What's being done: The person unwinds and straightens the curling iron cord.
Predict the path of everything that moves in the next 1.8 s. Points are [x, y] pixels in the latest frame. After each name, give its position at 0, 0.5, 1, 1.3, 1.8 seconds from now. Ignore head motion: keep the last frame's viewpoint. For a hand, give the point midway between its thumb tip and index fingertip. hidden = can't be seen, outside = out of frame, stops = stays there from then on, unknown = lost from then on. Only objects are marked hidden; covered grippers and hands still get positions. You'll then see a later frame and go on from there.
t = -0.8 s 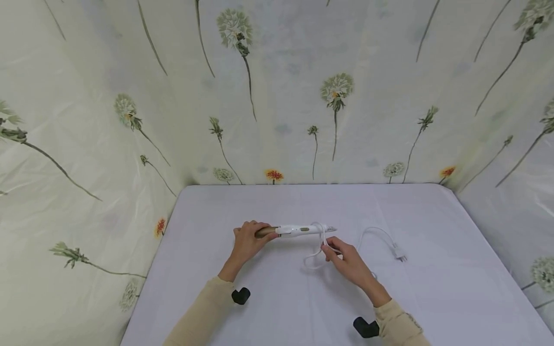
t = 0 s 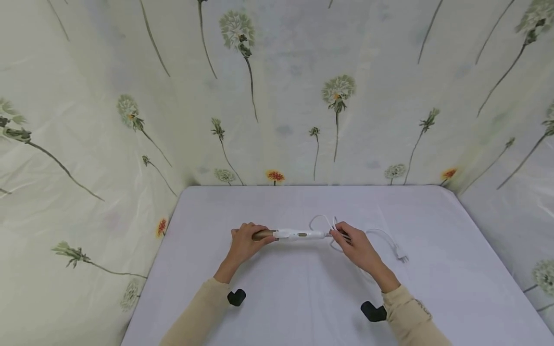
white curling iron with cord: [290, 235] [293, 238] [292, 242] [291, 236] [291, 221]
left hand: [283, 233] [286, 236] [284, 237] [283, 233] [285, 221]
right hand: [338, 232] [344, 226] [343, 226] [342, 231] [341, 250]

